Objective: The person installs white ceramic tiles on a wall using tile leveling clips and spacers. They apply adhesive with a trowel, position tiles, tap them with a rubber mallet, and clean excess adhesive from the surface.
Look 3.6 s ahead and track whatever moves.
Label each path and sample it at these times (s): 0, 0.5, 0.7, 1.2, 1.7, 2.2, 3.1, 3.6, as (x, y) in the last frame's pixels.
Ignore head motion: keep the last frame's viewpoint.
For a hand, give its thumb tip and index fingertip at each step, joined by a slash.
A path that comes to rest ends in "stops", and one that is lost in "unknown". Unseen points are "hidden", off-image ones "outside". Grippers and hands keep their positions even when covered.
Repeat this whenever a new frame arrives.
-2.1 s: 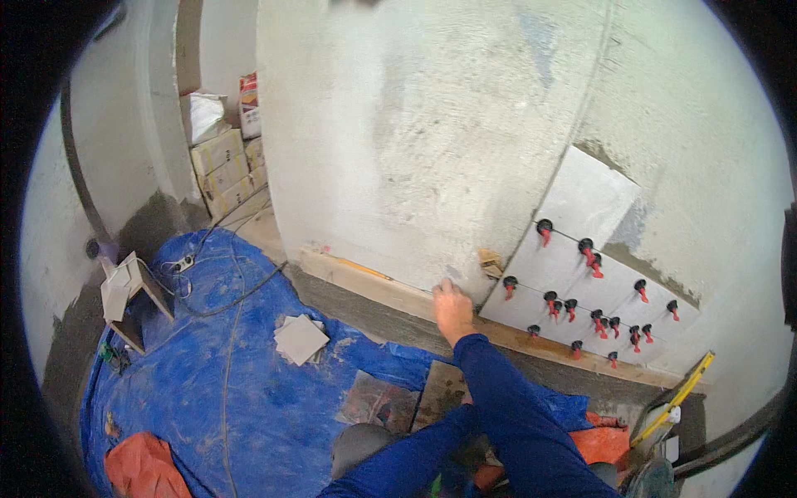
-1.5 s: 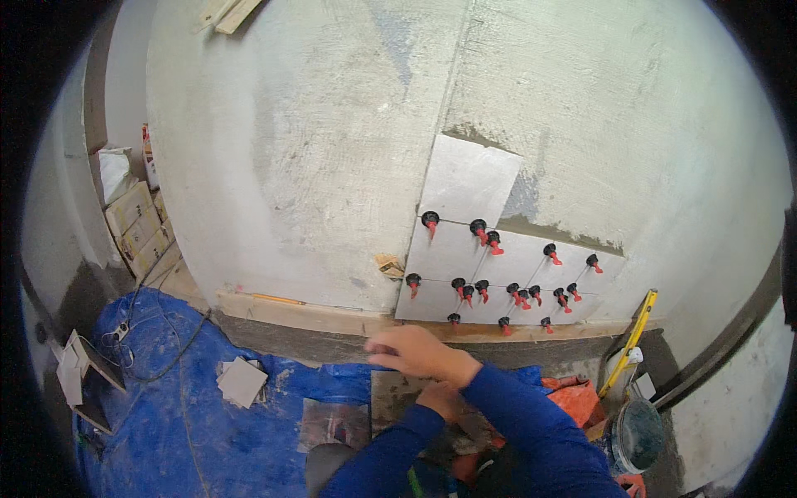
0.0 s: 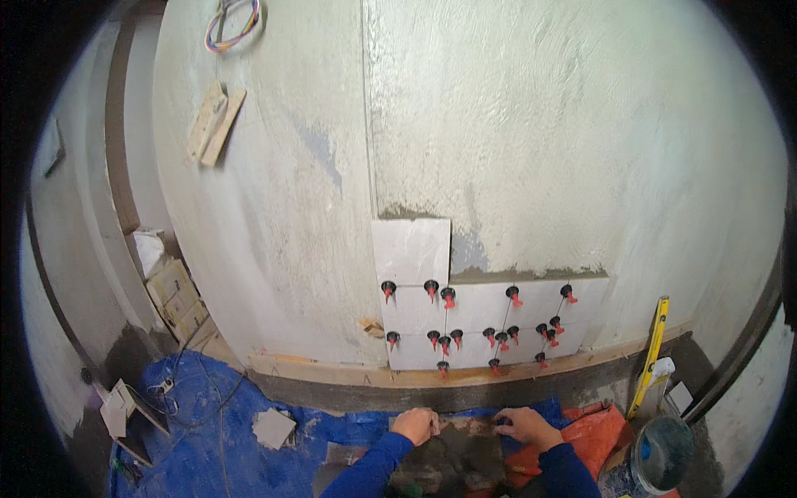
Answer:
left hand: (431, 430)/(434, 428) (419, 421)/(407, 420) (381, 412)/(369, 413) (327, 435)/(318, 433) (366, 429)/(357, 428) (441, 456)/(442, 464) (349, 430)/(352, 434) (364, 448)/(366, 448)
right hand: (496, 430)/(498, 418) (493, 429)/(496, 418) (482, 430)/(482, 417) (470, 442)/(469, 432) (476, 432)/(474, 423) (492, 459)/(490, 446) (568, 451)/(572, 448) (566, 455)/(566, 448)

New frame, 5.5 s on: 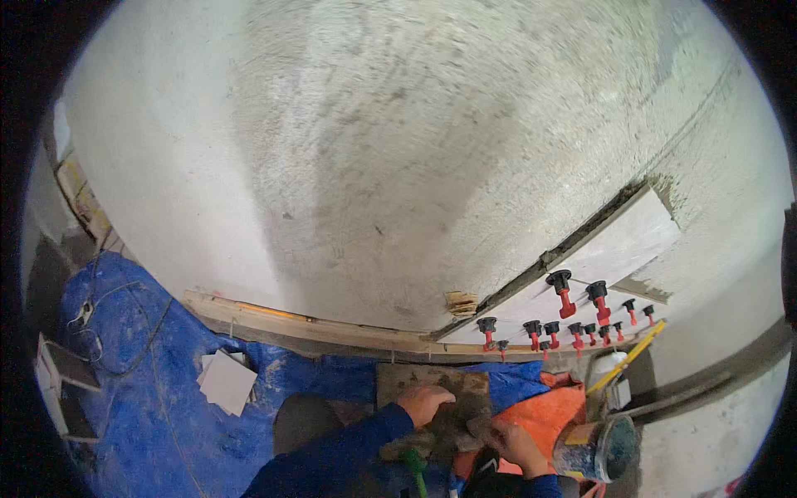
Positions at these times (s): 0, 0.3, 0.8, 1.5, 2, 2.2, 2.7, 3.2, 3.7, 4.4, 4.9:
pointed trowel with blue and white handle: (450, 466) (450, 466) (450, 466) (450, 466) (450, 466) (450, 466) (450, 466) (444, 466) (443, 453) (502, 449) (511, 364)
left hand: (451, 403)/(452, 399) (432, 352)/(428, 348) (340, 278)/(308, 242) (350, 231)/(305, 165) (337, 218)/(287, 156) (324, 193)/(298, 129) (407, 114)/(411, 20) (398, 110)/(402, 18) (402, 114)/(404, 25) (414, 132)/(425, 39) (494, 22)/outside
right hand: (486, 439)/(489, 428) (474, 447)/(476, 434) (453, 482)/(456, 479) outside (484, 486)/(489, 481) (439, 484)/(449, 475) (435, 488)/(446, 478) (440, 474)/(449, 455) (428, 466)/(439, 450) (471, 470)/(492, 458) (439, 412)/(468, 384)

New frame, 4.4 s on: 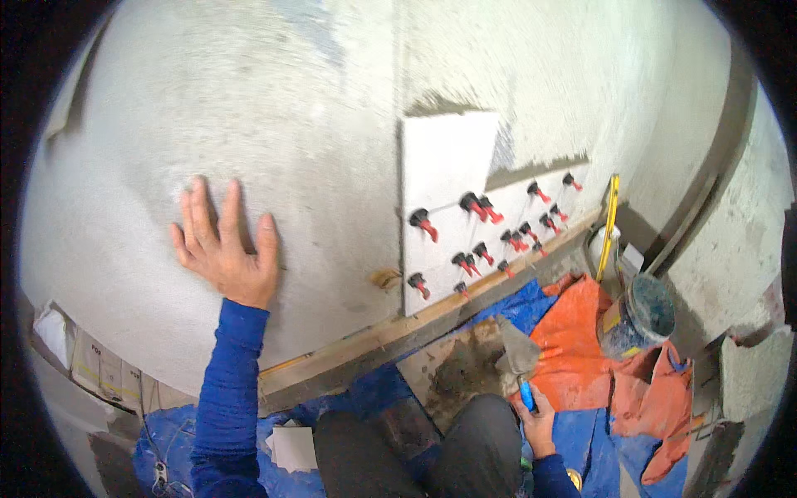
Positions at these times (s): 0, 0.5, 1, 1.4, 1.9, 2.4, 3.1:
pointed trowel with blue and white handle: (521, 371) (415, 299) (391, 284) (400, 310) (392, 292) (398, 312) (395, 309)
left hand: (262, 212)/(227, 172) (249, 132)/(212, 86) (250, 135)/(214, 87) (249, 134)/(215, 88) (242, 136)/(209, 91) stops
right hand: (516, 405)/(528, 385) (411, 364)/(428, 334) (394, 335)/(392, 325) (391, 359)/(400, 337) (372, 332)/(393, 311) (371, 350)/(394, 323) (369, 348)/(391, 320)

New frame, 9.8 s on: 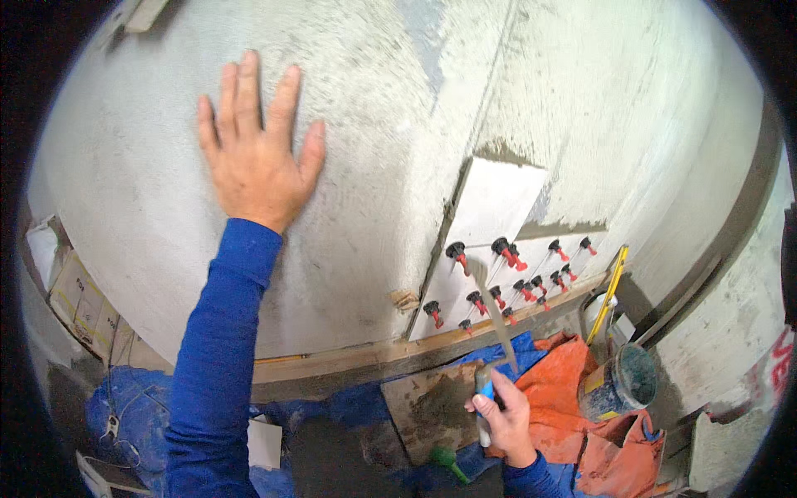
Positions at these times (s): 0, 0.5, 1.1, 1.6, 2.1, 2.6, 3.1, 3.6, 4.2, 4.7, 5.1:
pointed trowel with blue and white handle: (489, 362) (511, 279) (516, 292) (435, 303) (419, 292) (417, 310) (423, 309) (414, 322) (401, 317) (404, 375) (425, 366)
right hand: (475, 400)/(481, 375) (527, 318)/(515, 332) (544, 322)/(529, 340) (421, 340)/(413, 332) (395, 315)/(394, 303) (388, 339)/(383, 332) (423, 336)/(395, 353) (394, 355)/(379, 355) (380, 339)/(366, 344) (380, 401)/(385, 399) (409, 389)/(412, 384)

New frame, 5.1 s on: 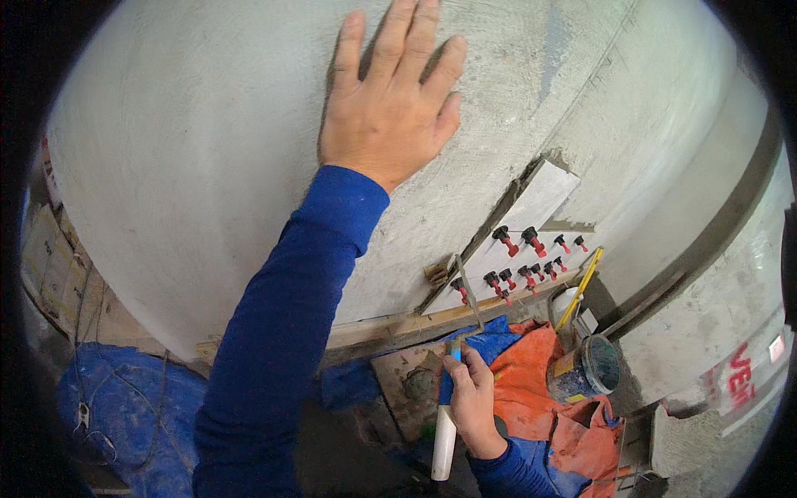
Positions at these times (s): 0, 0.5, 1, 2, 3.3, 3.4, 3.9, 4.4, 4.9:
pointed trowel with blue and white handle: (461, 337) (457, 332) (483, 301) (454, 399) (466, 405) (463, 404) (455, 406) (485, 389) (570, 264)
left hand: (449, 93)/(447, 47) (449, 79)/(450, 51) (446, 71)/(446, 45) (425, 93)/(441, 53) (424, 203)/(441, 162) (424, 202)/(442, 161) (420, 202)/(441, 162) (413, 205)/(428, 165) (428, 214)/(443, 181)
right hand: (448, 360)/(445, 355) (446, 343)/(443, 343) (475, 308)/(461, 325) (432, 413)/(438, 406) (463, 409)/(463, 399) (461, 410)/(460, 398) (458, 416)/(455, 404) (488, 402)/(487, 388) (577, 297)/(573, 282)

